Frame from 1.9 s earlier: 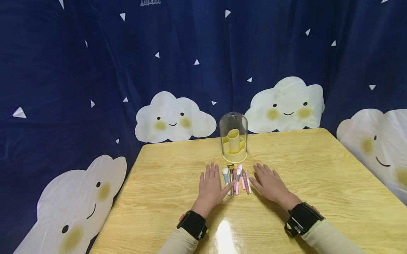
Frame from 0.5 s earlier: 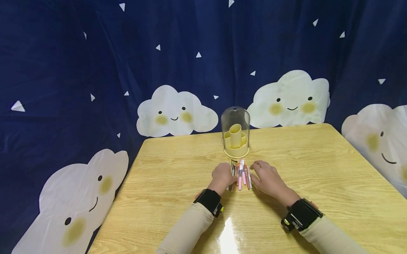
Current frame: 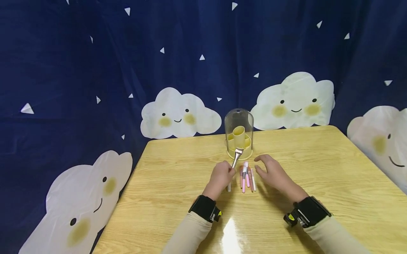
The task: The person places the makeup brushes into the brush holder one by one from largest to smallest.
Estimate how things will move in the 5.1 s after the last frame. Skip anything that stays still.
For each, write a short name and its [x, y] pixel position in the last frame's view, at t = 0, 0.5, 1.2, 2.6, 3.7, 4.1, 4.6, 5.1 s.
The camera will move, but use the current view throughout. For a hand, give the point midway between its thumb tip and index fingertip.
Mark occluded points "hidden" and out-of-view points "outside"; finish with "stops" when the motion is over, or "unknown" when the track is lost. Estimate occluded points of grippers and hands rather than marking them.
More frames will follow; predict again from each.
wide flat metallic makeup brush: [235, 162] [243, 158] [244, 159] [245, 129] [239, 125] [238, 126] [237, 127] [236, 128]
left hand: [235, 172] [243, 168] [243, 171] [245, 177] [241, 179] [239, 179] stops
right hand: [257, 163] [247, 159] [243, 163] [247, 130] [241, 127] [240, 128] [240, 128] [238, 133]

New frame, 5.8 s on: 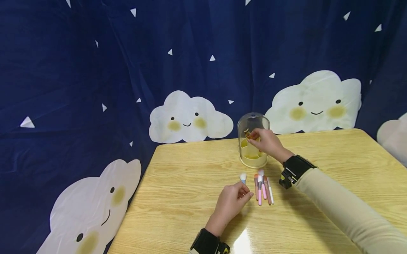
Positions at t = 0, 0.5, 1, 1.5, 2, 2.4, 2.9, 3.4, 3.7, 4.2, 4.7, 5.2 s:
blue makeup brush with white bristles: [244, 181] [244, 181] [244, 181] [244, 181] [244, 181] [244, 181] [243, 184] [244, 185] [244, 185] [245, 187] [243, 176] [242, 166]
left hand: [252, 194] [252, 193] [251, 192] [250, 193] [249, 194] [243, 190] [244, 189] [246, 190] [244, 190] [244, 192] [243, 179] [243, 169]
right hand: [251, 140] [253, 142] [257, 148] [257, 161] [260, 160] [264, 159] [265, 155] stops

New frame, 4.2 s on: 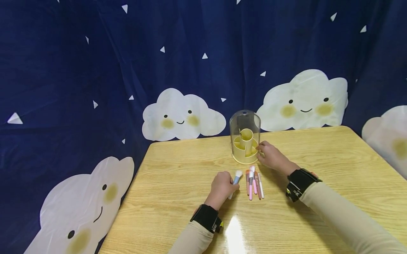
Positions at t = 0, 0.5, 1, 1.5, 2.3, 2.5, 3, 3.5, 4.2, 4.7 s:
blue makeup brush with white bristles: [235, 182] [233, 172] [233, 162] [232, 154] [239, 145] [239, 144] [241, 138] [246, 134] [250, 139] [250, 142]
left hand: [236, 188] [235, 175] [235, 166] [237, 155] [240, 147] [240, 147] [240, 143] [243, 139] [246, 144] [246, 147]

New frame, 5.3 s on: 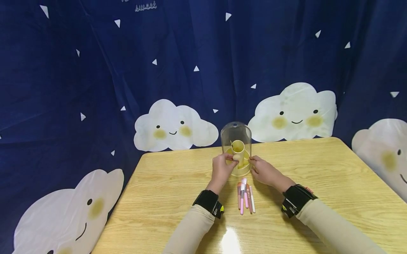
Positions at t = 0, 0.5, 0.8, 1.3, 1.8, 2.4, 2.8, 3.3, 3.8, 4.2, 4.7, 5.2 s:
left hand: [238, 159] [237, 159] [233, 161] [231, 163] [231, 164] [237, 167] [238, 167] [240, 169] stops

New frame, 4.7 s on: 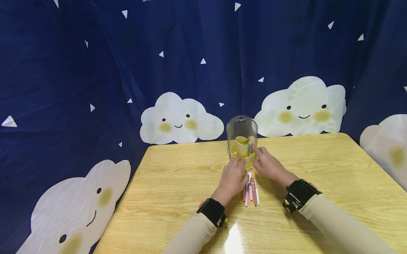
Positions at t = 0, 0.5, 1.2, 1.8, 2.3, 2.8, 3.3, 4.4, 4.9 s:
pink makeup brush with pink bristles: [251, 189] [251, 189] [251, 189] [251, 189] [249, 179] [249, 180] [250, 179] [262, 155] [262, 152]
pink makeup brush with white bristles: [247, 192] [247, 192] [247, 192] [247, 192] [247, 192] [248, 191] [248, 189] [253, 186] [253, 186]
right hand: [256, 153] [256, 154] [257, 154] [256, 165] [250, 189] [249, 192] [248, 191] [264, 156] [262, 152]

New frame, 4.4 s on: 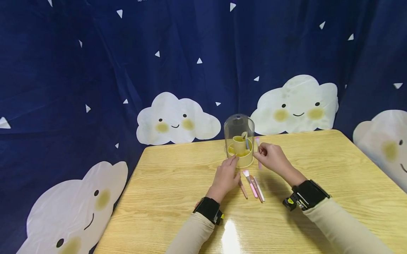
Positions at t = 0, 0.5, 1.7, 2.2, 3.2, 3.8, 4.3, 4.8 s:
pink makeup brush with pink bristles: [259, 153] [259, 149] [253, 144] [252, 143] [249, 146] stops
right hand: [261, 154] [260, 149] [254, 144] [253, 143] [251, 146] [250, 150] stops

